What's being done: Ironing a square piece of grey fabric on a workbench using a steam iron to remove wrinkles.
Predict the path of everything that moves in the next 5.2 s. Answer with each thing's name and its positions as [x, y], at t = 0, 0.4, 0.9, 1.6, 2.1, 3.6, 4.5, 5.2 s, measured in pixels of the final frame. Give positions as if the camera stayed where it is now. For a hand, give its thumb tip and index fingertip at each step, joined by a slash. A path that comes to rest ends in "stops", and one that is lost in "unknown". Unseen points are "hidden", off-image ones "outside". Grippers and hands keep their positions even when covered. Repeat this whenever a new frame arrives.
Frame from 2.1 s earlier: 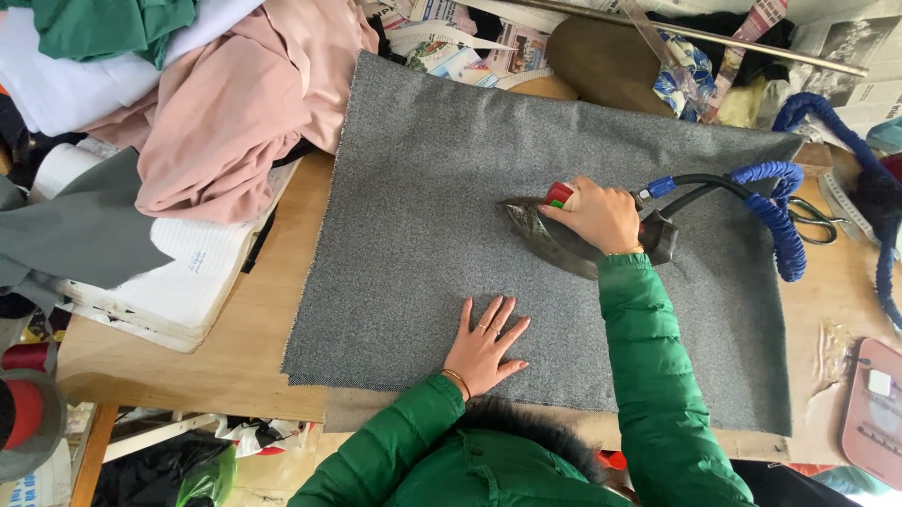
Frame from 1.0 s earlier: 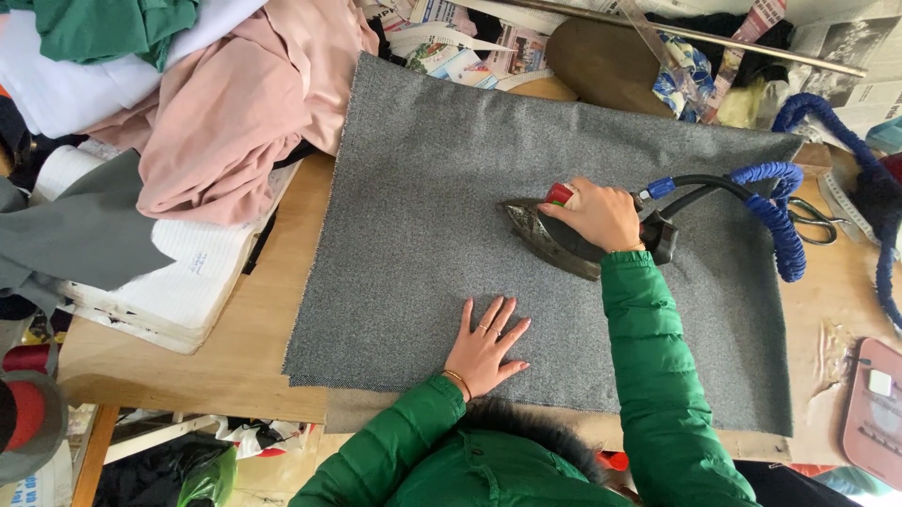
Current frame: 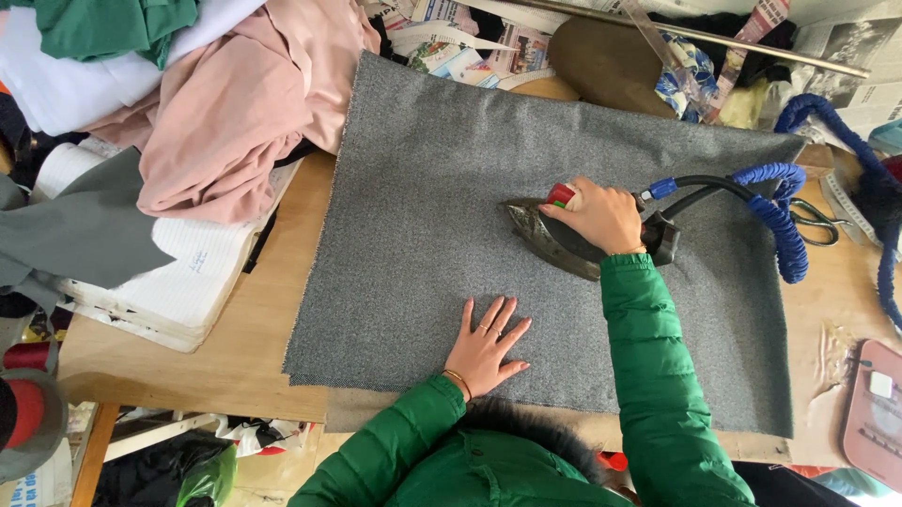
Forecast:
steam iron with blue hose: [582, 235] [583, 235] [583, 235] [583, 234] [584, 235] [517, 198] stops
right hand: [542, 211]/[572, 194] [542, 213]/[576, 198] [541, 213]/[575, 199] [541, 213]/[576, 199] [543, 213]/[575, 188] [477, 175]/[503, 157] stops

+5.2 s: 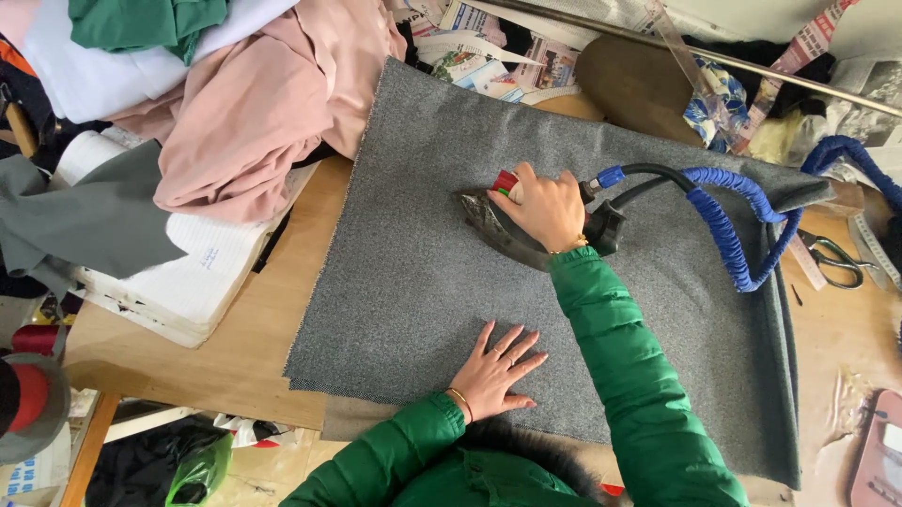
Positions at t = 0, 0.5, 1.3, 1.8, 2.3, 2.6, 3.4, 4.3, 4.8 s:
steam iron with blue hose: [536, 223] [534, 222] [553, 289] [559, 318] [507, 259] [502, 244] [498, 245] [496, 245] [538, 309]
left hand: [534, 406]/[547, 354] [533, 406]/[549, 357] [534, 406]/[552, 385] [531, 406]/[552, 393] [532, 405]/[552, 394] [531, 405]/[552, 394] [536, 408]/[551, 365] [534, 407]/[550, 363] [539, 409]/[548, 396]
right hand: [492, 194]/[521, 174] [491, 194]/[521, 171] [518, 275]/[538, 263] [523, 316]/[546, 294] [465, 245]/[495, 230] [458, 221]/[487, 200] [458, 219]/[483, 202] [454, 224]/[482, 201] [499, 310]/[519, 285]

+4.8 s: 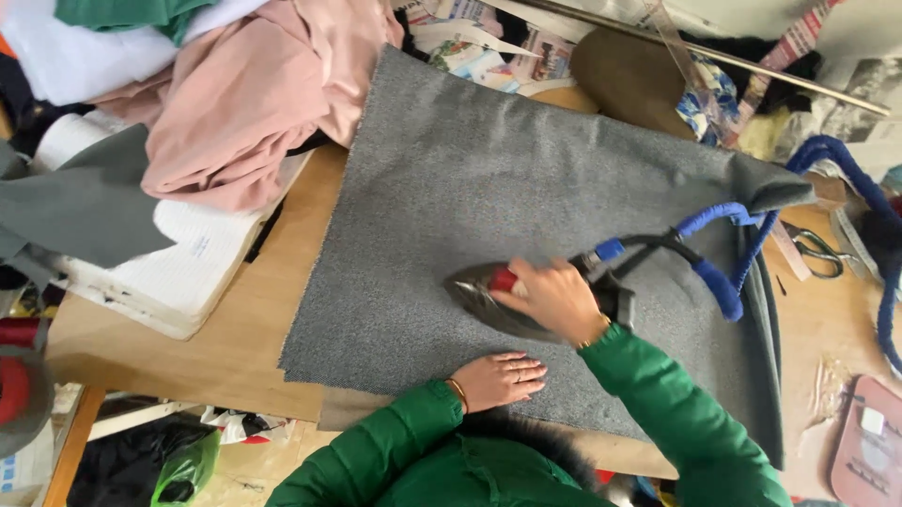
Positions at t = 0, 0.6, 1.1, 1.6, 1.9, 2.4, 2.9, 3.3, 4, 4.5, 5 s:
steam iron with blue hose: [533, 299] [632, 257] [628, 223] [634, 230] [643, 246] [811, 437] outside outside outside outside hidden
small white square tailor's chalk: [871, 421] [871, 421] [871, 421] [871, 421] [871, 421] [871, 421] [871, 421] [871, 421] [851, 412] [872, 381] [416, 369]
left hand: [532, 398]/[542, 386] [519, 395]/[537, 382] [521, 393]/[539, 380] [530, 391]/[544, 356] [527, 392]/[545, 355] [525, 378]/[539, 337] [508, 363]/[515, 327] [712, 383]/[726, 375] [838, 410]/[859, 400] [857, 388]/[864, 374] [399, 365]/[385, 363]
right hand: [495, 300]/[514, 275] [581, 237]/[609, 227] [582, 198]/[614, 188] [574, 211]/[613, 187] [605, 207]/[607, 193] [698, 395]/[691, 373] outside [892, 482]/[896, 463] [885, 475]/[895, 454] [886, 471]/outside [761, 400]/[799, 361]

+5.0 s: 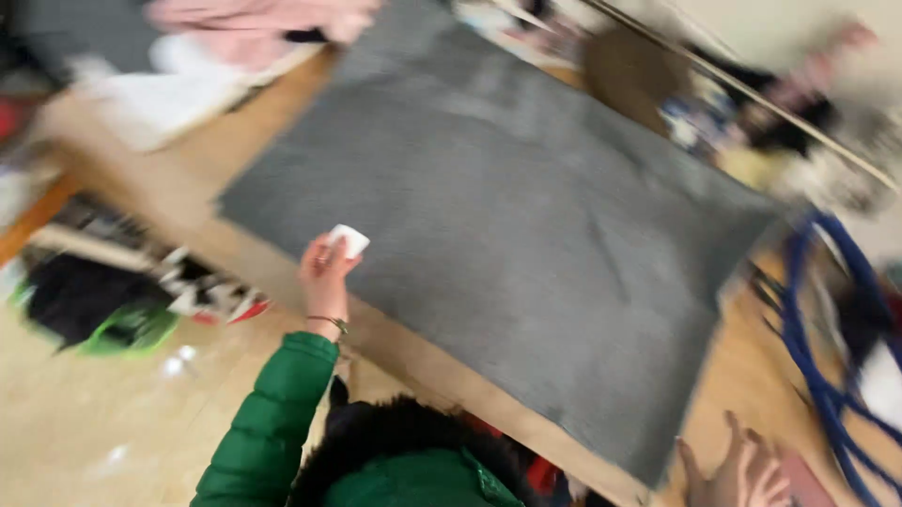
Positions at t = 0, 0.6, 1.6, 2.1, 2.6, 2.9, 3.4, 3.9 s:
grey fabric piece: [500, 232] [500, 232] [500, 232] [550, 227] [565, 215] [662, 122] [494, 259] [498, 265]
small white square tailor's chalk: [348, 241] outside hidden hidden hidden hidden hidden hidden
left hand: [342, 243]/[333, 239] outside [335, 204]/[310, 192] [346, 183]/[326, 183] [364, 103]/[360, 98] [379, 34]/outside [214, 231]/[265, 194] [274, 203]/[268, 205]
right hand: [678, 442]/[735, 416] [478, 314]/[486, 282] [663, 433]/[710, 448] [717, 457]/[738, 464] [821, 484]/[838, 424] outside [691, 504]/[704, 495] [699, 474]/[699, 475]

